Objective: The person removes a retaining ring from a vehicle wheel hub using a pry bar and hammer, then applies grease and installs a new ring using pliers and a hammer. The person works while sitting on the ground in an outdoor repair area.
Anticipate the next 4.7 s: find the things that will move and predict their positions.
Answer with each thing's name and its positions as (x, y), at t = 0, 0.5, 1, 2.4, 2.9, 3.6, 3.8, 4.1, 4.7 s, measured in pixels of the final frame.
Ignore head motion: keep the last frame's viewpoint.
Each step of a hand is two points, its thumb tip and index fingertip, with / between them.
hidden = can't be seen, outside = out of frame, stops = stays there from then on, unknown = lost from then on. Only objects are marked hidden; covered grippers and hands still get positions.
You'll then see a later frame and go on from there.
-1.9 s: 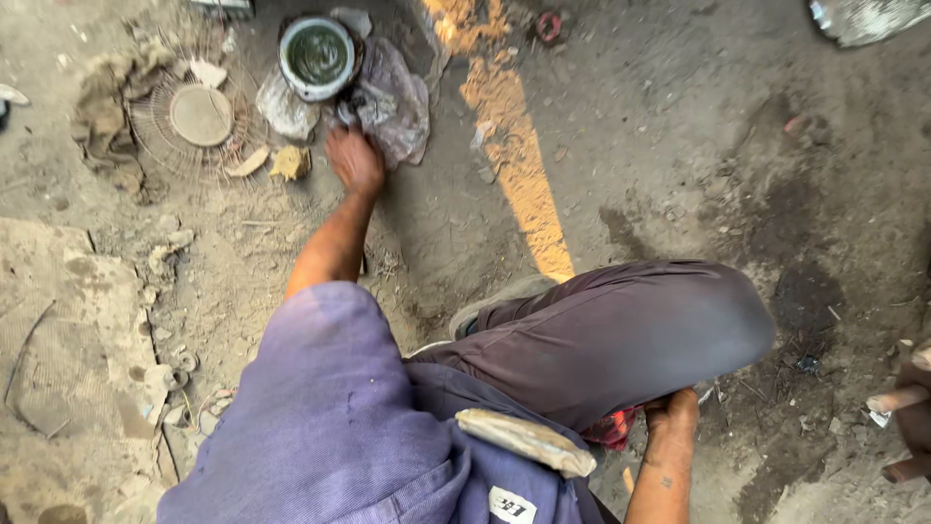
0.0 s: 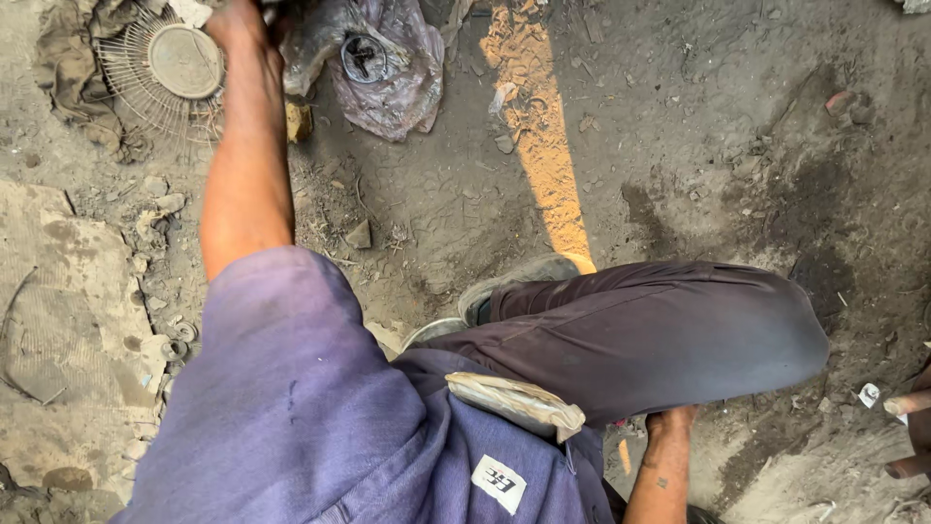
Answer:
grease-filled metal hub cap: hidden (287, 21) (290, 20) hidden hidden (396, 55) (396, 55) hidden hidden
toothed metal lock washer: hidden hidden hidden (751, 383) outside outside outside outside outside
right hand: (678, 351)/(665, 346) (674, 350)/(661, 344) (668, 363)/(655, 355) (743, 378)/(740, 365) outside outside outside outside outside

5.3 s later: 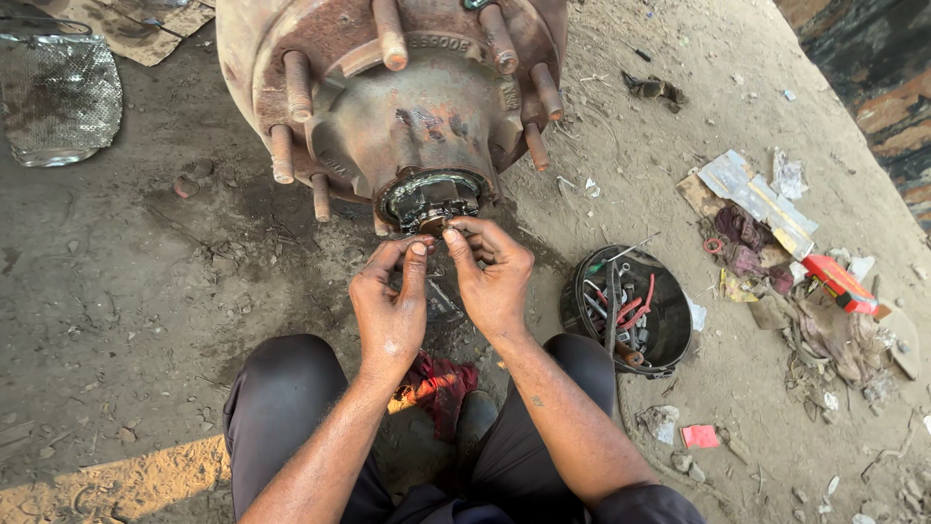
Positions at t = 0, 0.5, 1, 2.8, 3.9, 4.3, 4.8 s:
left hand: (420, 245)/(427, 243) (418, 247)/(427, 240) (421, 248)/(428, 243) (417, 251)/(417, 237) outside outside outside
right hand: (450, 235)/(452, 223) (452, 228)/(451, 218) (451, 220)/(464, 213) (454, 213)/(476, 220) (431, 231)/(434, 221) (434, 257)/(437, 249) (453, 274)/(453, 267)

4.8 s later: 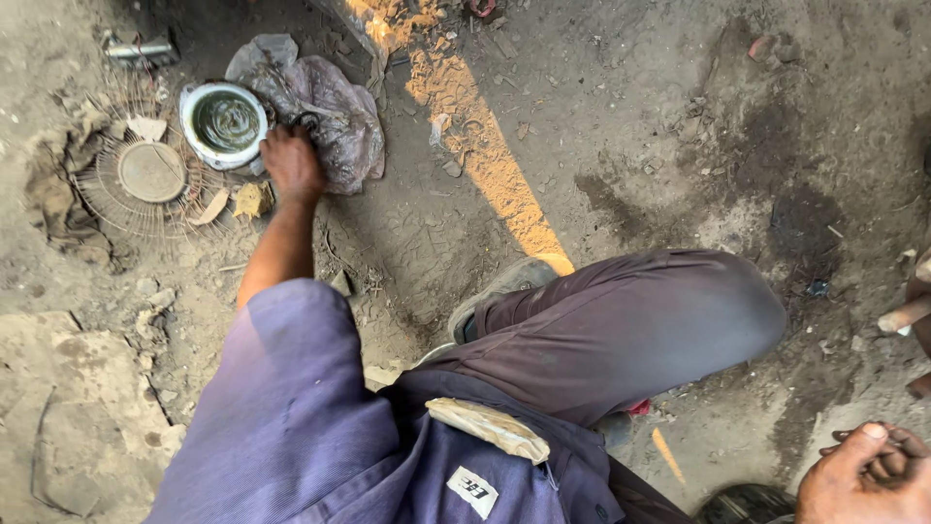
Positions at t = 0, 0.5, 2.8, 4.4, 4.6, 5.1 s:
left hand: (322, 137)/(298, 129) (571, 187)/(579, 174) unknown
right hand: (872, 445)/(878, 440) (809, 426)/(776, 404) outside outside outside outside

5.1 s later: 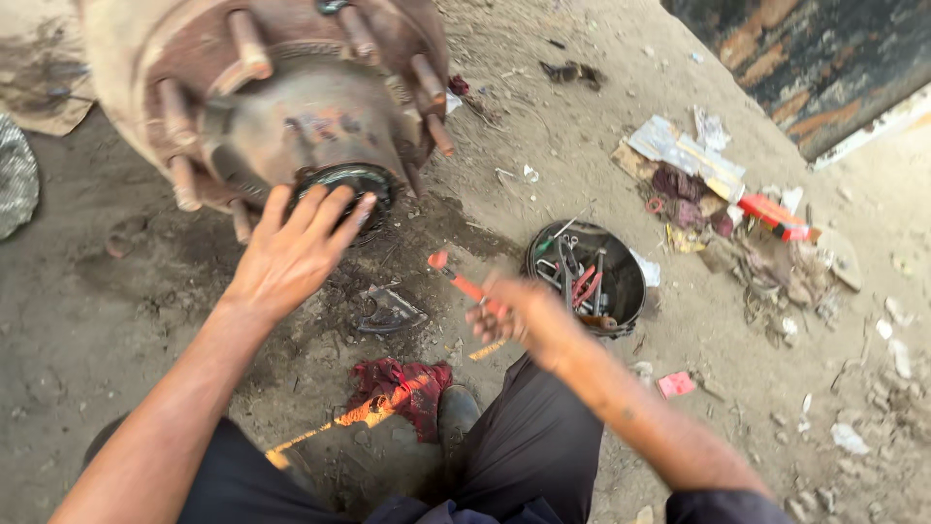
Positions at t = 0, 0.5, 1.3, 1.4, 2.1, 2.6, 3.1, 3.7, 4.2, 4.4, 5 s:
red-handled circlip pliers: (471, 288) (460, 305) (401, 307) (394, 317) (388, 290) (396, 286) (396, 285) (387, 283) (384, 283) stops
left hand: (329, 235)/(364, 192) (333, 234)/(366, 192) (333, 235)/(368, 192) (332, 235)/(367, 193) (326, 230)/(370, 193) (326, 230)/(369, 191) (327, 230)/(369, 191) (330, 230)/(369, 191) (332, 233)/(369, 194) (331, 231)/(371, 193) (345, 263)/(329, 245)
right hand: (499, 275)/(480, 294) (443, 357)/(430, 336) (427, 349)/(396, 333) (413, 360)/(389, 347) (396, 342)/(414, 286) (402, 334)/(422, 279) (399, 332)/(421, 281) (383, 329)/(417, 267) (377, 323)/(414, 266) (376, 323)/(415, 267) (380, 317)/(411, 265)

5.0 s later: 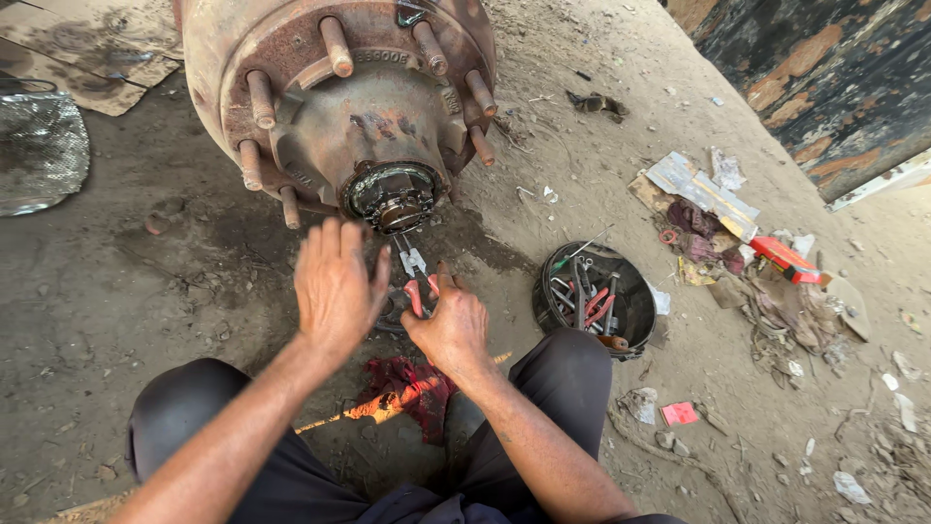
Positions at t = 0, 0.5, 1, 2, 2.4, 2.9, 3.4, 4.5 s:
red-handled circlip pliers: (416, 274) (409, 283) (406, 284) (400, 286) (398, 285) (402, 283) (400, 286) (393, 286)
left hand: (386, 256)/(373, 238) (407, 262)/(409, 273) (403, 255)/(406, 275) (385, 218)/(387, 202) (388, 213)/(390, 202) (394, 205)/(391, 197) (402, 202)/(370, 187) (385, 203)/(365, 196)
right hand: (411, 312)/(444, 265) (403, 315)/(445, 264) (422, 291)/(384, 302) (421, 270)/(383, 300) (416, 276)/(391, 304) (418, 273)/(399, 313) (418, 274)/(397, 317) (410, 277)/(390, 316)

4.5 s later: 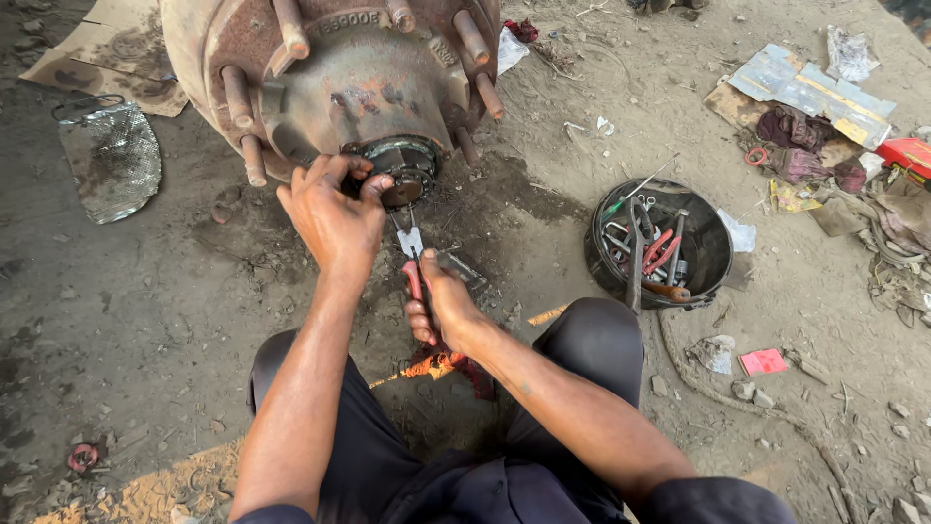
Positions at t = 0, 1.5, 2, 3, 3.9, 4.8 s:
red-handled circlip pliers: (415, 259) (412, 259) (415, 261) (414, 258) (441, 262) (670, 263)
left hand: (386, 179)/(364, 175) (385, 222)/(427, 173) (375, 231)/(420, 178) (381, 211)/(424, 173) (375, 214)/(419, 169) (334, 240)/(366, 199)
right hand: (430, 248)/(415, 289) (425, 247)/(407, 285) (426, 245)/(400, 276) (421, 243)/(409, 275) (452, 250)/(435, 256) (662, 260)/(689, 265)

